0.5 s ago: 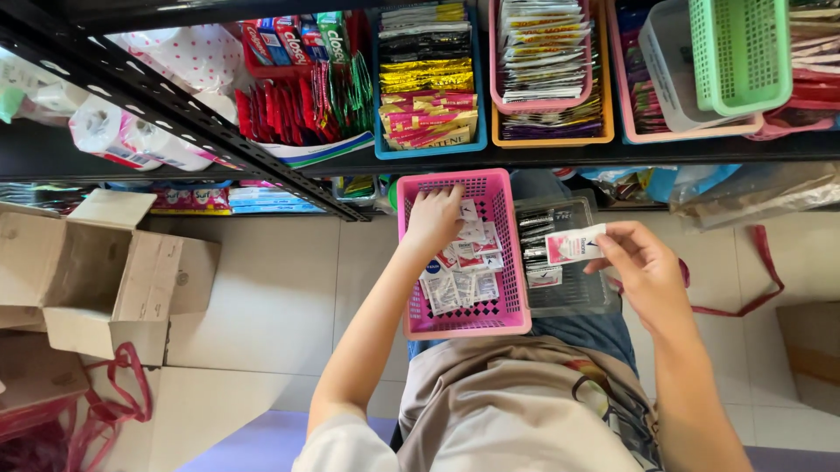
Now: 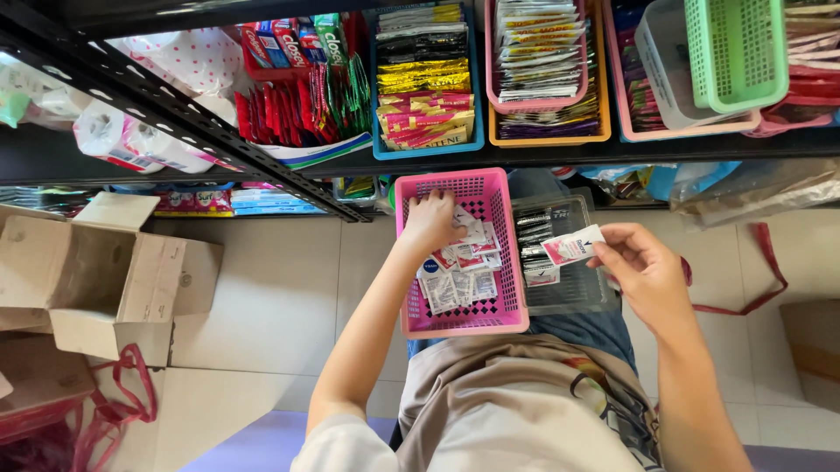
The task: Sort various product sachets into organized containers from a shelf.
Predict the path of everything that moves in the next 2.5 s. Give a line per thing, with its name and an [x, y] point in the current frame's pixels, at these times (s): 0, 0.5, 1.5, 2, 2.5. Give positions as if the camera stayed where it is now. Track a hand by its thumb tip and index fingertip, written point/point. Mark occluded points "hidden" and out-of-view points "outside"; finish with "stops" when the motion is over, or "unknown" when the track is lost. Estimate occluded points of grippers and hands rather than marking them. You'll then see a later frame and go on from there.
white and pink sachet: [574, 245] [545, 272] [544, 276] hidden hidden
white and pink sachet: [462, 218] [457, 222] [538, 264] [544, 269] hidden
left hand: [462, 233]/[447, 200] [458, 216]/[448, 203] [528, 274]/[516, 263] [530, 272]/[533, 259] [529, 270]/[533, 262]
right hand: [599, 249]/[596, 238] [559, 269]/[561, 260] [562, 271]/[559, 252] [574, 276]/[567, 262] [582, 297]/[547, 294]

